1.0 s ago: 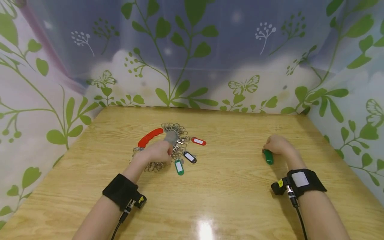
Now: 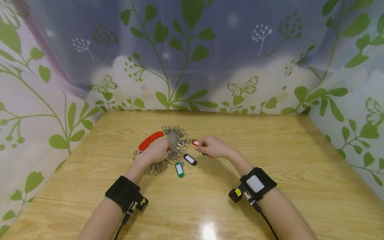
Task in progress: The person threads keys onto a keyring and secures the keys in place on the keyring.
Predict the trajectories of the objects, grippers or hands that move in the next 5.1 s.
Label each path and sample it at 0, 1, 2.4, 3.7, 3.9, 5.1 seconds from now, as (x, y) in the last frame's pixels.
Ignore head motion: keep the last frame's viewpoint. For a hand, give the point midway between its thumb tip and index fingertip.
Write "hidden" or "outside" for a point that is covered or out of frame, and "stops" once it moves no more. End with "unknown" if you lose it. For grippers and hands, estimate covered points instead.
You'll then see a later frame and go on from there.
left hand: (171, 149) (173, 148) (168, 144) (173, 151) (172, 151) (165, 163)
right hand: (199, 149) (188, 155) (185, 156) (187, 152) (186, 152) (184, 150)

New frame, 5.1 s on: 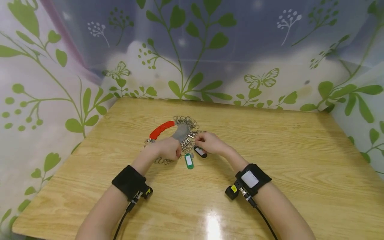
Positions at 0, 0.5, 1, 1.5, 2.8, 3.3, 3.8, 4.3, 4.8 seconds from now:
left hand: (176, 155) (179, 150) (179, 145) (179, 145) (178, 145) (178, 145) (180, 147) (179, 147) (181, 144)
right hand: (196, 143) (197, 143) (195, 143) (193, 144) (184, 143) stops

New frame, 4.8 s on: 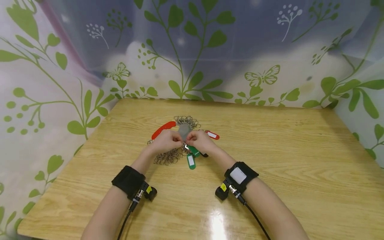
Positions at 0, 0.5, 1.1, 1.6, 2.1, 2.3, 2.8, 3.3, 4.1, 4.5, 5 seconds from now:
green key tag: (194, 151) (193, 151) (193, 151) (193, 150) (193, 150) (192, 150) (188, 150) (189, 147) (183, 153) (190, 150) (190, 150)
right hand: (186, 141) (185, 141) (186, 140) (187, 140) (186, 139) (186, 140) (183, 140) (184, 140) (178, 144) (185, 141) (185, 141)

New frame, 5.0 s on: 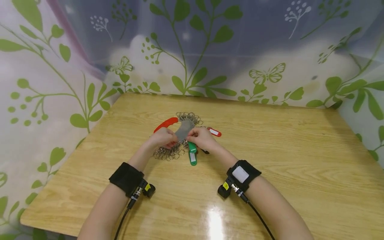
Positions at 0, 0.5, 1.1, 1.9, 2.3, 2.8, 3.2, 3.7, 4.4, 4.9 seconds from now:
left hand: (179, 140) (185, 138) (186, 140) (183, 141) (183, 141) (184, 140) (184, 140) (187, 140) stops

